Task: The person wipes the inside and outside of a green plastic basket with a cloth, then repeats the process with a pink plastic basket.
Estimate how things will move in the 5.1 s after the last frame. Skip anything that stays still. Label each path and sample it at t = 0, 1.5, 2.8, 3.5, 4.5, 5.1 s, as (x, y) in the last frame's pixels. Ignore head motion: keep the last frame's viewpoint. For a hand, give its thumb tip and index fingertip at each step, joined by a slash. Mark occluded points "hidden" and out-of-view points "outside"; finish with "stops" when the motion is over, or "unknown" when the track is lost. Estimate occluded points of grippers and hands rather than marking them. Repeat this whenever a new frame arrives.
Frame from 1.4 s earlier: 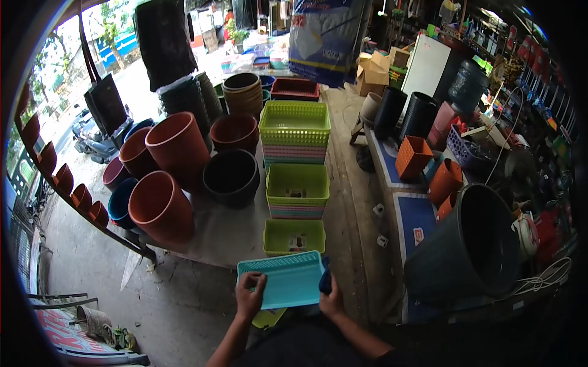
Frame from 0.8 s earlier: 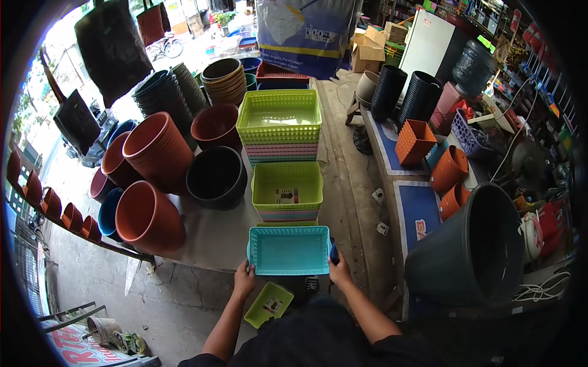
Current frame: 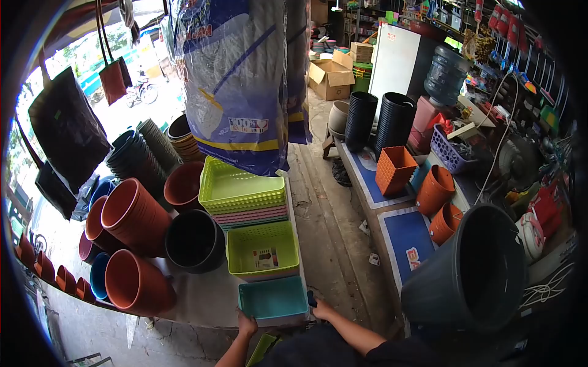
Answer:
dark blue cloth: (311, 299) (284, 346) (311, 365) (340, 342) (379, 340) outside
green plastic basket: (263, 349) (286, 352) (320, 325) (353, 321) (359, 325) (365, 326)
left hand: (253, 317)/(237, 307) outside (276, 360)/(269, 337) (335, 363)/(314, 332) outside/(335, 343) outside/(339, 349)
right hand: (309, 307)/(312, 297) (280, 342)/(281, 333) outside/(315, 358) (339, 358)/(331, 339) (373, 361)/(366, 347) (384, 358)/(366, 358)

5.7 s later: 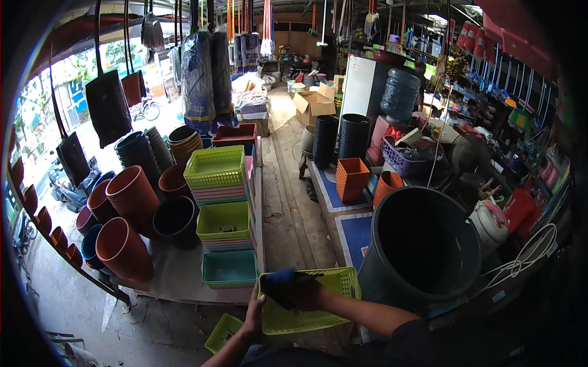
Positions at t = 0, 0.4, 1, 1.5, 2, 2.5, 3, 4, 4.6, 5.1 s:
dark blue cloth: (287, 287) (312, 277) (285, 313) (294, 314) (288, 298) (318, 280) (304, 289) (299, 314) (348, 284) (337, 277)
green plastic basket: (309, 302) (279, 295) (289, 291) (281, 320) (294, 301) (284, 308) (289, 318) (302, 277) (292, 291) (298, 314)
left hand: (263, 298)/(262, 280) (249, 297)/(239, 278) (246, 289)/(247, 277) (270, 318)/(265, 303) (272, 301)/(263, 300) (266, 317)/(258, 307) (281, 314)/(276, 305) (258, 278)/(273, 278) (257, 293)/(277, 296) (251, 300)/(266, 305)
right hand: (287, 298)/(270, 287) (309, 288)/(308, 278) (270, 332)/(265, 317) (297, 322)/(284, 309) (290, 322)/(278, 292) (310, 296)/(315, 273) (298, 296)/(300, 285) (282, 338)/(281, 312) (339, 297)/(353, 279) (341, 278)/(333, 285)

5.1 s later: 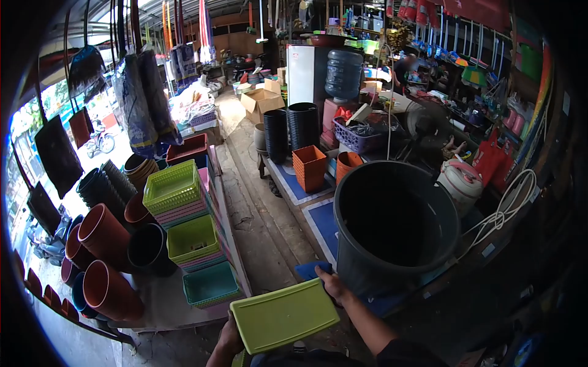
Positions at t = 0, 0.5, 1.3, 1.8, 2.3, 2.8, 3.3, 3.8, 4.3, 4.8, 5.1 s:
dark blue cloth: (312, 271) (260, 306) (288, 297) (285, 308) (283, 302) (254, 287) (234, 270) (237, 277) (250, 287) (285, 327) (277, 335)
green plastic basket: (284, 316) (286, 291) (267, 297) (254, 309) (241, 312) (216, 299) (204, 278) (209, 282) stops
left hand: (234, 313)/(251, 313) (246, 311)/(250, 304) (229, 306)/(241, 301) (265, 313)/(270, 311) (222, 331)/(211, 329) (189, 322)/(189, 316) (178, 295)/(178, 292) (185, 299)/(182, 293) (195, 317)/(190, 312) outside outside
right hand: (316, 271)/(311, 278) (254, 342)/(240, 308) (277, 320)/(279, 292) (273, 335)/(271, 306) (281, 313)/(283, 291) (249, 291)/(251, 279) (232, 277)/(233, 262) (239, 284)/(236, 268) (249, 284)/(252, 277) (282, 320)/(282, 317) (271, 330)/(271, 328)

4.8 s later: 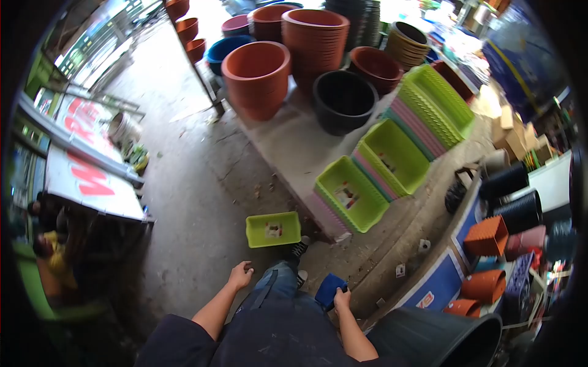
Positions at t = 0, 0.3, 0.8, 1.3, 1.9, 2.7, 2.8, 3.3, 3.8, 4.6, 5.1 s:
dark blue cloth: (330, 291) (317, 281) (296, 245) (295, 242) (300, 263) (408, 308) (388, 295) (384, 279) (378, 280) (364, 316) (363, 281)
green plastic basket: (273, 229) (273, 229) (273, 229) (268, 227) (272, 241) (371, 279) (378, 292) (389, 302) (397, 311) (395, 297) (397, 292)
left hand: (252, 270)/(250, 262) (239, 280)/(236, 274) (250, 252)/(244, 246) (250, 242)/(246, 239) (245, 250)/(242, 245) (335, 266)/(340, 248) (345, 276)/(348, 253) (360, 286)/(363, 253) (369, 298)/(375, 263) (367, 284)/(369, 255) (353, 267)/(365, 255)
right hand: (338, 287)/(340, 284) (321, 274)/(322, 272) (300, 238)/(305, 232) (298, 233)/(304, 229) (308, 255)/(316, 247) (399, 320)/(414, 306) (378, 306)/(395, 290) (364, 291)/(381, 266) (345, 295)/(366, 269) (354, 324)/(355, 305) (345, 297)/(342, 279)

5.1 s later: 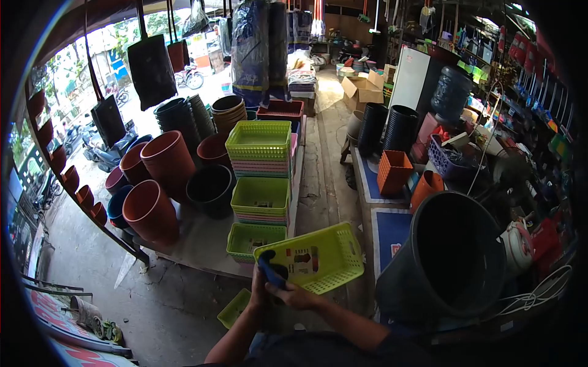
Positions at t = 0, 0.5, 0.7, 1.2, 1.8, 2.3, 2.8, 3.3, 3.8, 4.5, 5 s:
dark blue cloth: (271, 271) (307, 241) (285, 264) (310, 268) (298, 301) (288, 287) (322, 245) (279, 267) (282, 287) (341, 249) (292, 274)
green plastic basket: (309, 261) (294, 275) (307, 275) (272, 274) (286, 283) (289, 277) (292, 288) (272, 298) (261, 273) (298, 283) (291, 283)
left hand: (260, 269)/(270, 260) (254, 272)/(262, 261) (258, 274)/(269, 264) (232, 281)/(236, 265) (257, 291)/(240, 280) (273, 294)/(268, 289) (271, 311)/(267, 300) (261, 285)/(266, 286) (230, 281)/(241, 272) (256, 284)/(265, 286) (247, 279)/(265, 279)
right hand: (267, 286)/(262, 281) (301, 265)/(291, 245) (287, 276)/(270, 260) (305, 294)/(305, 285) (296, 312)/(283, 307) (298, 311)/(279, 284) (320, 252)/(322, 249) (270, 294)/(258, 266) (281, 321)/(270, 302) (345, 252)/(335, 258) (282, 297)/(285, 267)

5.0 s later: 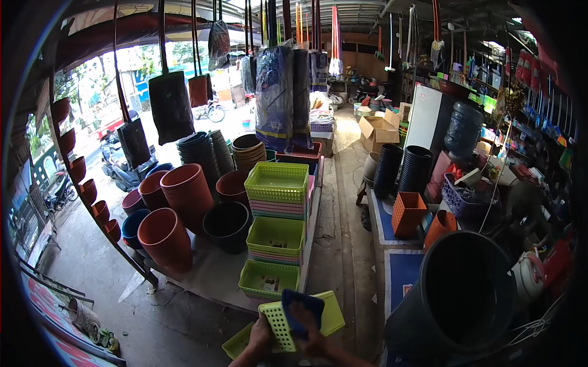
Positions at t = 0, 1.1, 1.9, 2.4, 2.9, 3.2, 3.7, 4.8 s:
dark blue cloth: (302, 312) (281, 310) (304, 285) (302, 281) (306, 288) (288, 290) (264, 339) (247, 328)
green plastic basket: (301, 320) (245, 322) (265, 280) (271, 278) stops
left hand: (259, 314)/(275, 315) (268, 315)/(272, 312) (231, 286)/(229, 284) (240, 281)/(239, 278) (240, 286)/(235, 282) (232, 323)/(224, 318) (227, 364)/(220, 364) (214, 347)/(209, 348)
right hand: (291, 333)/(296, 305) (276, 326)/(277, 307) (297, 284)/(305, 279) (297, 284)/(302, 280) (304, 285)/(309, 282) (291, 291)/(293, 287) (262, 333)/(266, 331) (248, 321)/(249, 315)

